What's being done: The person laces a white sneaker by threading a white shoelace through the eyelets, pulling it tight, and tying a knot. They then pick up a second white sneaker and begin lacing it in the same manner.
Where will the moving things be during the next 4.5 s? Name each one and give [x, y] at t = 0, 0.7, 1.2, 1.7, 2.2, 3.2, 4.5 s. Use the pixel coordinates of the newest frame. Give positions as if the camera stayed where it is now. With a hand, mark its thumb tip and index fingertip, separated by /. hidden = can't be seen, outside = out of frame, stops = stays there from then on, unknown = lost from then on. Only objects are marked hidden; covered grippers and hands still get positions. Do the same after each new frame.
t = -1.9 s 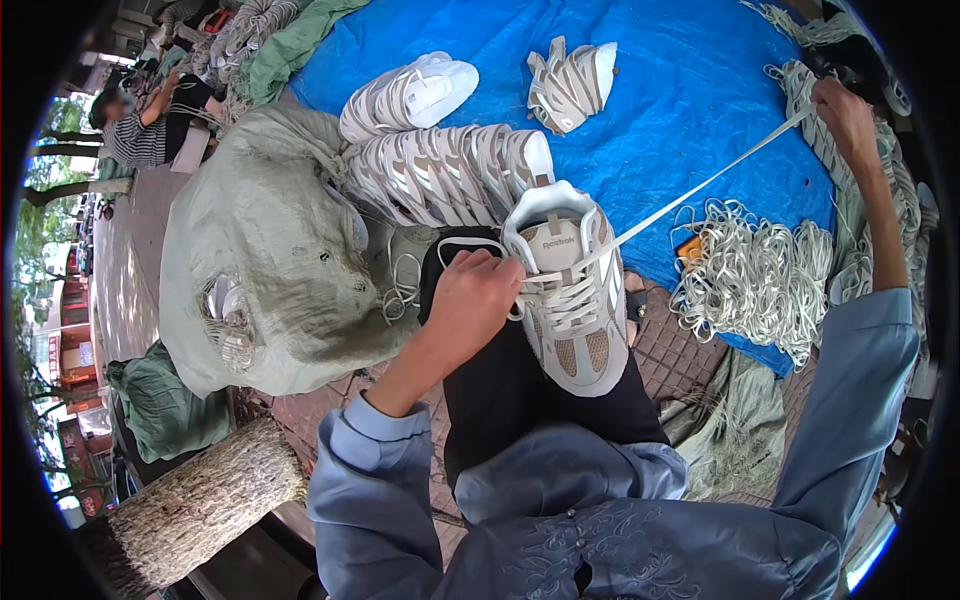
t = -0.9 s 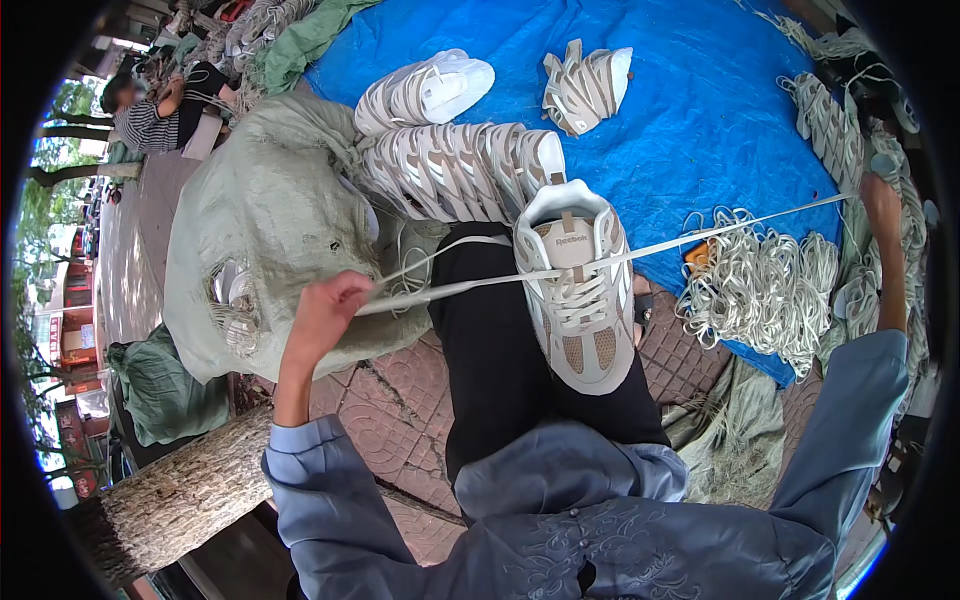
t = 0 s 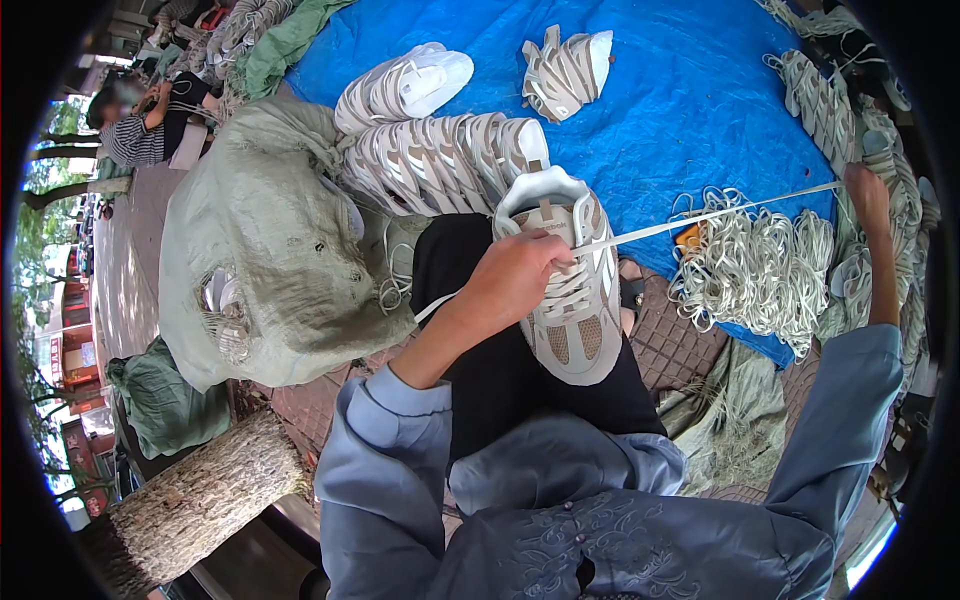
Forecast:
left hand: [550, 262]/[559, 257] [564, 277]/[562, 273] [531, 269]/[536, 260] [527, 261]/[532, 251] [530, 262]/[522, 262] [543, 263]/[537, 260] [538, 268]/[536, 256]
right hand: [850, 172]/[854, 176] [847, 179]/[849, 183] [881, 175]/[887, 184] [889, 152]/[893, 155] [578, 250]/[569, 242] [592, 266]/[584, 255] [577, 258]/[570, 249]

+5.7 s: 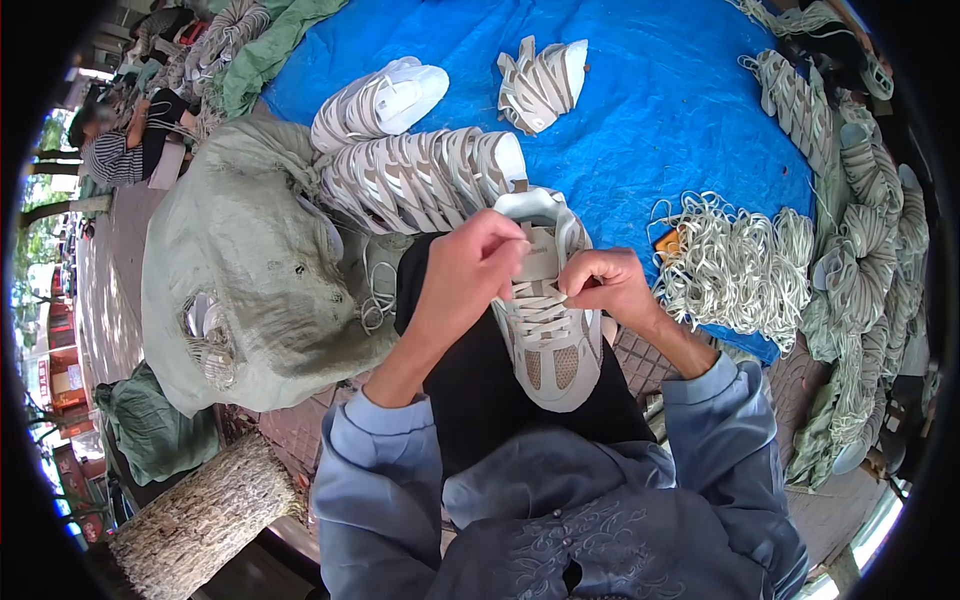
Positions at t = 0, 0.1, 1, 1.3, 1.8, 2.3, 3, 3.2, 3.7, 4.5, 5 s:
white flat shoelace: [538, 297] [538, 298] [554, 284] [550, 280] [544, 283] [557, 284] [548, 290] [542, 290] [541, 295] [534, 282] [533, 282]
left hand: [527, 269]/[531, 267] [526, 272]/[527, 271] [539, 268]/[539, 274] [534, 277]/[534, 271] [524, 277]/[520, 257] [542, 281]/[544, 271] [532, 281]/[534, 277] [523, 276]/[526, 270] [505, 292]/[510, 281] [411, 259]/[415, 245] [352, 265]/[359, 246]
right hand: [567, 302]/[573, 297] [567, 305]/[575, 299] [557, 285]/[562, 269] [560, 273]/[565, 269] [575, 263]/[564, 260] [573, 271]/[570, 263] [550, 284]/[544, 264] [562, 288]/[553, 264] [571, 304]/[561, 285] [561, 276]/[550, 263] [551, 260]/[547, 256]

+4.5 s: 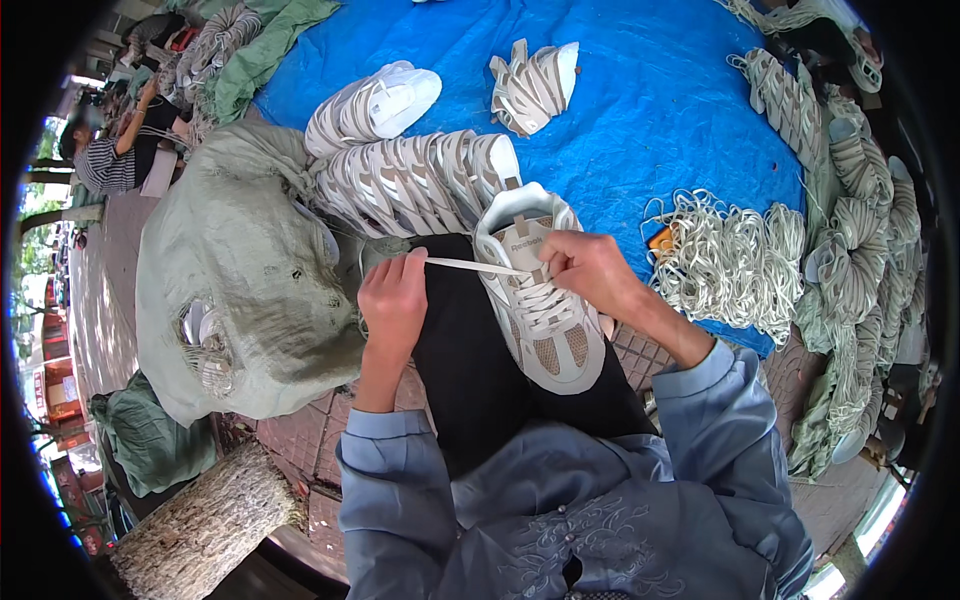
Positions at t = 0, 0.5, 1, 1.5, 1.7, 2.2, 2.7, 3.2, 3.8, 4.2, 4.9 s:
white flat shoelace: [534, 280] [534, 280] [537, 279] [537, 283] [536, 288] [537, 283] [538, 283] [540, 280] [523, 296] [532, 310] [535, 288]
left hand: [412, 260]/[415, 246] [353, 267]/[359, 247] [313, 283]/[324, 264] [188, 307]/[193, 291] [174, 323]/[178, 310] [176, 345]/[180, 332] [207, 389]/[206, 382] [344, 291]/[346, 283] [502, 294]/[500, 292] [511, 306]/[508, 296] [503, 282]/[496, 286]
right hand: [560, 274]/[549, 261] [550, 259]/[546, 254] [603, 208]/[577, 194] [570, 199]/[553, 195] [560, 209]/[547, 209] [651, 137]/[617, 99] [836, 150]/[831, 140] [770, 162]/[763, 140] [531, 294]/[527, 291] [533, 318]/[530, 315] [567, 271]/[562, 259]

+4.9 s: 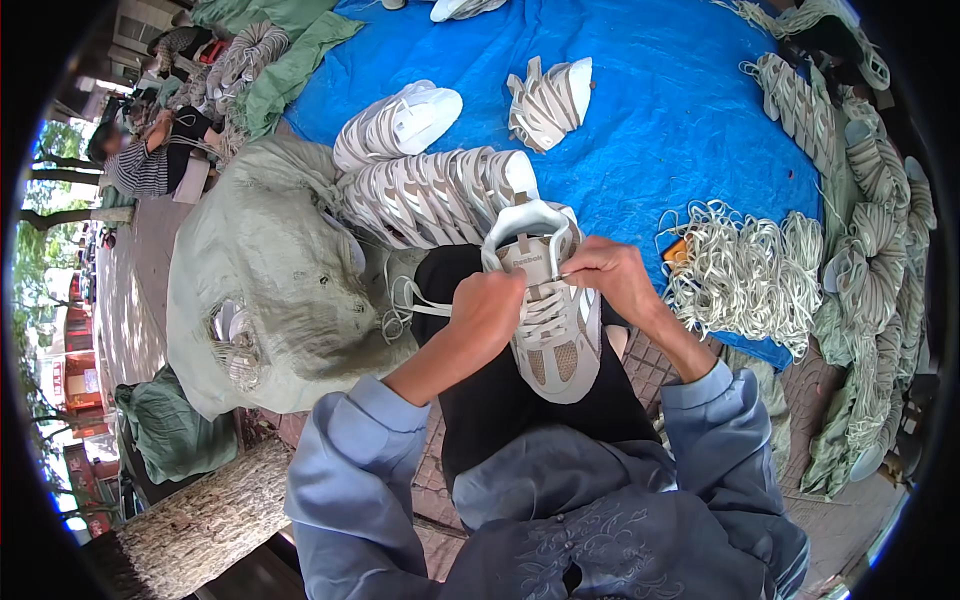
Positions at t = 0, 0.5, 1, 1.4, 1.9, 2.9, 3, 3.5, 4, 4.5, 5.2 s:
white flat shoelace: [540, 295] [547, 303] [548, 303] [542, 305] [527, 288] [537, 274] [535, 273] [536, 276] [541, 278] [543, 277] [533, 272]
left hand: [511, 289]/[504, 293] [549, 264]/[549, 267] [551, 272]/[552, 279] [554, 279]/[550, 283] [432, 306]/[445, 304] [253, 281]/[258, 275] [244, 279]/[247, 271] [337, 285]/[337, 277] [511, 299]/[517, 286] [506, 291]/[504, 287] [200, 326]/[201, 320]
right hand: [570, 279]/[566, 268] [573, 278]/[574, 272] [575, 289]/[573, 284] [574, 283]/[572, 239] [574, 274]/[566, 236] [767, 92]/[758, 95] [783, 87]/[772, 88] [771, 98]/[762, 102] [729, 122]/[721, 129] [775, 112]/[774, 127] [806, 123]/[798, 119]

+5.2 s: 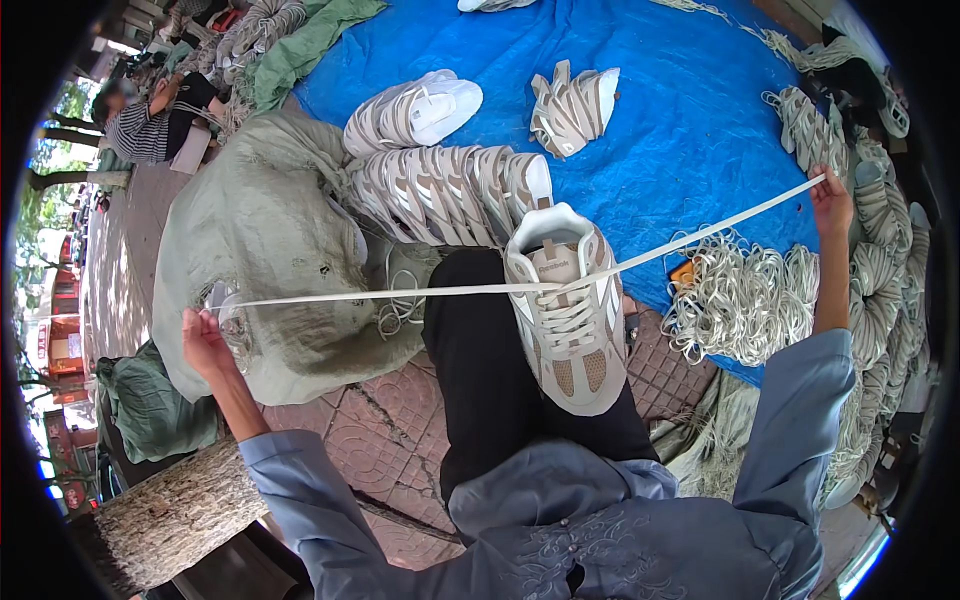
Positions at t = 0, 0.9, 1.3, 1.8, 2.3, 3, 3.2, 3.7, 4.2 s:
left hand: [189, 309]/[191, 303] [267, 291]/[271, 282] [453, 281]/[421, 269] [361, 247]/[368, 243] [267, 262]/[279, 248] [483, 280]/[477, 273] [468, 281]/[476, 278] [245, 267]/[252, 260] [272, 254]/[275, 245]
right hand: [828, 166]/[820, 160] [822, 87]/[815, 72] [815, 131]/[808, 123] [869, 146]/[860, 137] [866, 122]/[855, 103] [814, 131]/[802, 120] [817, 140]/[805, 128] [865, 141]/[857, 131] [726, 160]/[727, 152]

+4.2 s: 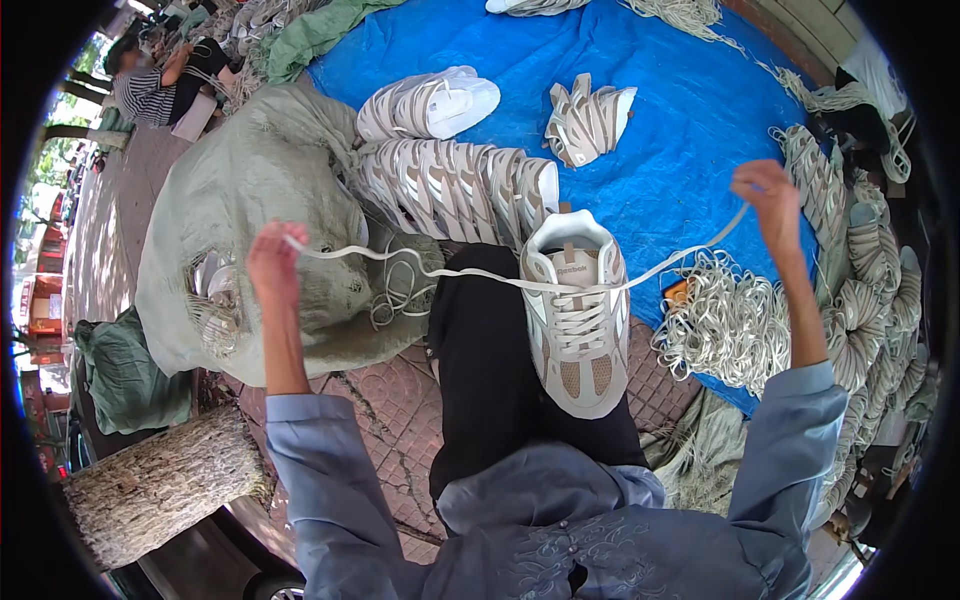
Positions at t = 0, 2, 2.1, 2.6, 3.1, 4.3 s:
white flat shoelace: [576, 292] [561, 311] [564, 312] [578, 309] [576, 310] [592, 288]
left hand: [276, 226]/[280, 218] [536, 290]/[529, 292] [540, 293]/[534, 294] [576, 279]/[578, 280] [579, 286]/[582, 288] [384, 212]/[398, 205]
right hand: [738, 188]/[739, 180] [599, 296]/[597, 287] [599, 296]/[599, 287] [604, 293]/[603, 287] [608, 296]/[610, 294] [718, 210]/[700, 211]

